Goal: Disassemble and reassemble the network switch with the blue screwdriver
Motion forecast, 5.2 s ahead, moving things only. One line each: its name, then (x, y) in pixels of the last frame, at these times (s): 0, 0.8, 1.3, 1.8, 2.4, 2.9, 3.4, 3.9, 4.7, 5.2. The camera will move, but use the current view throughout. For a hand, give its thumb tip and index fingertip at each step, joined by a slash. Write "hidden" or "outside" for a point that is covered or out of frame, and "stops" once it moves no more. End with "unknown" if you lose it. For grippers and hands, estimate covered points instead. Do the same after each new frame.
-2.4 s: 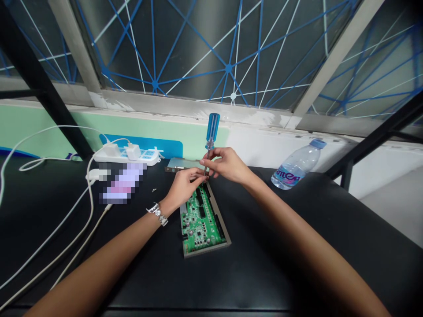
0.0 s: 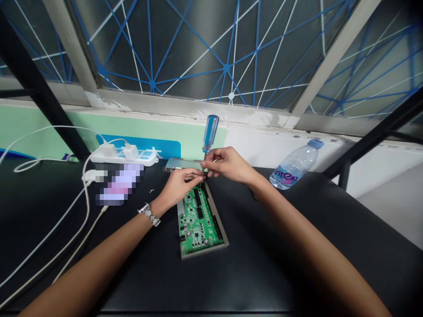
blue-handled screwdriver: (207, 149) (208, 149) (208, 148) (209, 150) (244, 170) (237, 186) stops
left hand: (205, 178)/(206, 177) (209, 178)/(209, 179) (204, 178)/(206, 178) (206, 180)/(207, 178) (191, 188)/(195, 186) (191, 200)/(192, 200) (192, 196)/(195, 199) (192, 190)/(195, 193) (153, 187)/(156, 189) (153, 192)/(156, 191)
right hand: (201, 165)/(207, 166) (199, 165)/(205, 167) (204, 167)/(201, 166) (200, 168)/(206, 171) (219, 178)/(231, 175) (220, 190)/(233, 187) (221, 189)/(232, 187) (221, 187)/(226, 188) (219, 188)/(226, 188) (216, 190)/(224, 190)

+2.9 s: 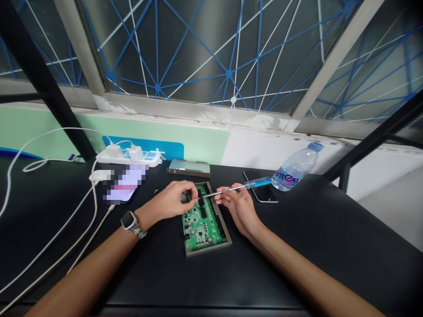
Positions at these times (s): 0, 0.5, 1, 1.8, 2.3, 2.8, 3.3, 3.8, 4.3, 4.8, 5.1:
blue-handled screwdriver: (239, 187) (240, 188) (236, 189) (239, 187) (238, 187) (240, 186) (244, 183) (244, 164) (208, 143) (210, 150) (207, 151)
green circuit board: (203, 221) (203, 221) (203, 221) (203, 221) (203, 221) (204, 219) (205, 217) (211, 219) stops
small screw: (200, 198) (202, 195) (202, 190) hidden hidden hidden hidden hidden hidden hidden hidden
left hand: (195, 200)/(196, 200) (197, 197)/(199, 199) (197, 190)/(200, 193) (158, 188)/(160, 190) (157, 193)/(160, 191) (160, 190)/(166, 190) (187, 183)/(188, 188) (202, 180)/(206, 180) (202, 176)/(204, 173) (204, 179)/(201, 179) (205, 181)/(203, 180)
right hand: (223, 190)/(235, 188) (224, 190)/(235, 188) (224, 187)/(229, 189) (222, 189)/(229, 189) (220, 190)/(227, 190) (221, 191)/(228, 190) (224, 187)/(231, 187) (223, 176)/(228, 178) (199, 153)/(201, 157) (199, 157)/(205, 159) (201, 156)/(207, 159)

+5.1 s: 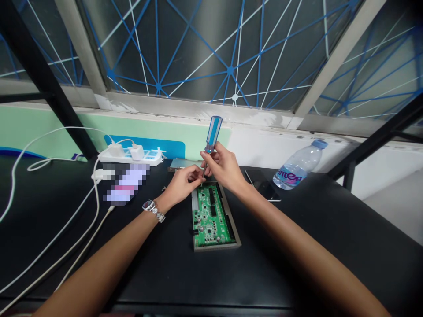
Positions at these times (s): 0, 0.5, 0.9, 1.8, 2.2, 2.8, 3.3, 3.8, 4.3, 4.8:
left hand: (207, 179)/(204, 178) (203, 178)/(202, 178) (203, 178)/(204, 178) (201, 179)/(204, 178) (194, 182)/(201, 184) (195, 181)/(200, 184) (203, 175)/(209, 174) (202, 176)/(205, 176) (203, 174)/(208, 174) (204, 173)/(206, 176)
right hand: (203, 154)/(209, 157) (201, 153)/(203, 155) (199, 154)/(200, 154) (198, 148)/(209, 155) (199, 148)/(209, 154) (200, 150)/(204, 153) (200, 149)/(206, 151) (199, 150)/(206, 154) (199, 154)/(208, 155) (199, 162)/(204, 165)

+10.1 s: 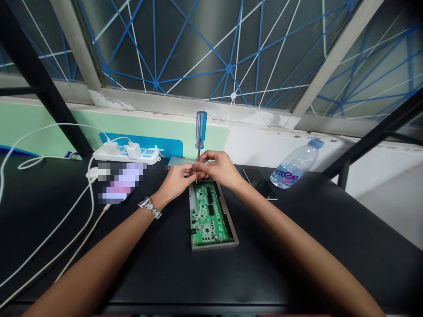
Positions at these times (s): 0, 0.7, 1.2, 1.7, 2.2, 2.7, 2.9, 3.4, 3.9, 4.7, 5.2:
blue-handled screwdriver: (200, 145) (244, 160) (245, 179) (246, 181) (245, 182) (246, 181) (249, 181) (247, 181) (248, 180) (238, 191) (230, 199)
small screw: hidden hidden (202, 194) (204, 193) (204, 186) (197, 180) hidden hidden hidden hidden hidden
left hand: (202, 174)/(203, 175) (202, 178)/(206, 177) (196, 195)/(198, 196) (198, 195)/(200, 197) (201, 187)/(201, 189) (193, 179)/(194, 181) (176, 179)/(177, 181) (162, 188)/(165, 186) (160, 187)/(165, 189) (198, 189)/(202, 188) (197, 187)/(198, 184)
right hand: (196, 166)/(200, 165) (222, 169)/(229, 168) (228, 184)/(240, 182) (228, 185)/(239, 182) (229, 183)/(237, 182) (233, 182)/(242, 182) (230, 183)/(240, 182) (227, 185)/(239, 183) (227, 185)/(238, 183) (230, 191)/(234, 194) (227, 199)/(229, 199)

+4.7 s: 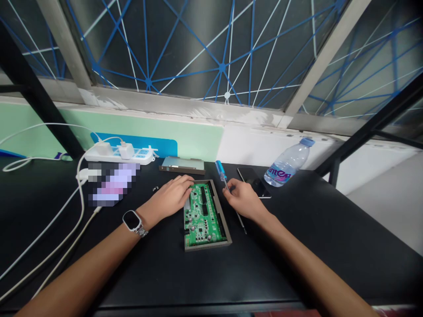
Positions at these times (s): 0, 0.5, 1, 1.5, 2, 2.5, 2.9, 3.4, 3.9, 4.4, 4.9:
blue-handled screwdriver: (229, 190) (221, 198) (213, 180) stops
green circuit board: (204, 215) (204, 215) (197, 212) (193, 212) (190, 212) (188, 212) (189, 200) (195, 193) (195, 190) (194, 188) (198, 184)
left hand: (191, 189)/(196, 187) (190, 187)/(192, 184) (189, 184)/(192, 183) (185, 176)/(188, 180) (183, 171)/(182, 172) (184, 176)/(181, 176) (184, 166)/(188, 171) (196, 180)/(193, 163) (196, 179)/(193, 161) (195, 178)/(192, 161) (190, 173)/(187, 157)
right hand: (224, 190)/(228, 193) (221, 198)/(223, 198) (198, 202)/(208, 205) (197, 199)/(203, 201) (194, 198)/(200, 202) (192, 198)/(198, 204) (191, 186)/(197, 199) (206, 188)/(204, 192) (207, 202)/(202, 200) (199, 219)/(199, 203) (209, 208)/(209, 195)

